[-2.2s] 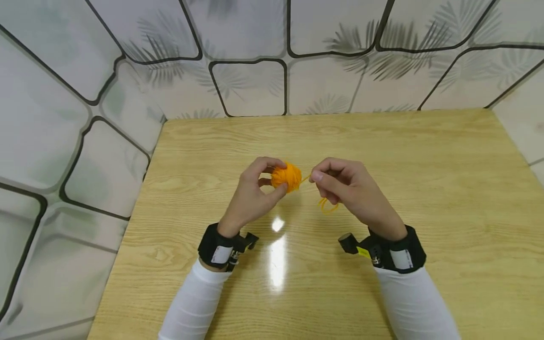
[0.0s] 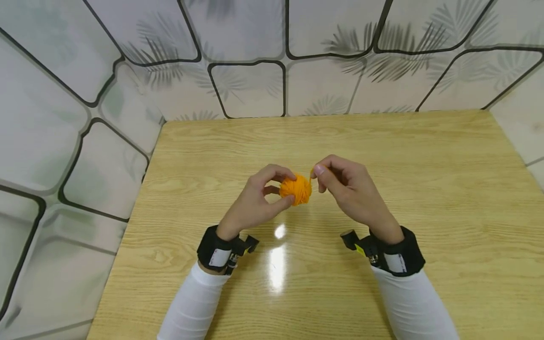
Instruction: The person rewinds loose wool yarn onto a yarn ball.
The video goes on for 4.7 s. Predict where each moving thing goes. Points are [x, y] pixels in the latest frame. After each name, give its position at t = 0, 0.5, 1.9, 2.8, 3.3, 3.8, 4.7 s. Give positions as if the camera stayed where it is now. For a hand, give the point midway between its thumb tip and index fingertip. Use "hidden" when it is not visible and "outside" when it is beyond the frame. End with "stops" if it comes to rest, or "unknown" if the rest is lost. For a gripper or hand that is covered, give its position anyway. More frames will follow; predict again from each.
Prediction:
orange yarn ball: [296, 190] [301, 201] [285, 167] [294, 183] [298, 191] [299, 194] [297, 183]
left hand: [293, 189] [292, 194] [279, 169] [289, 184] [291, 190] [291, 194] [286, 181]
right hand: [316, 175] [312, 172] [297, 183] [303, 179] [305, 178] [304, 174] [305, 166]

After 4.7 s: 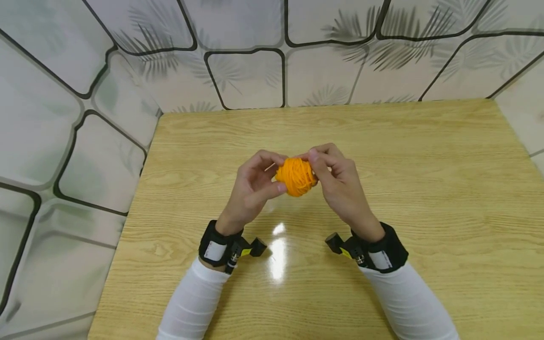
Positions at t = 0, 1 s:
left hand: [285, 175] [297, 168]

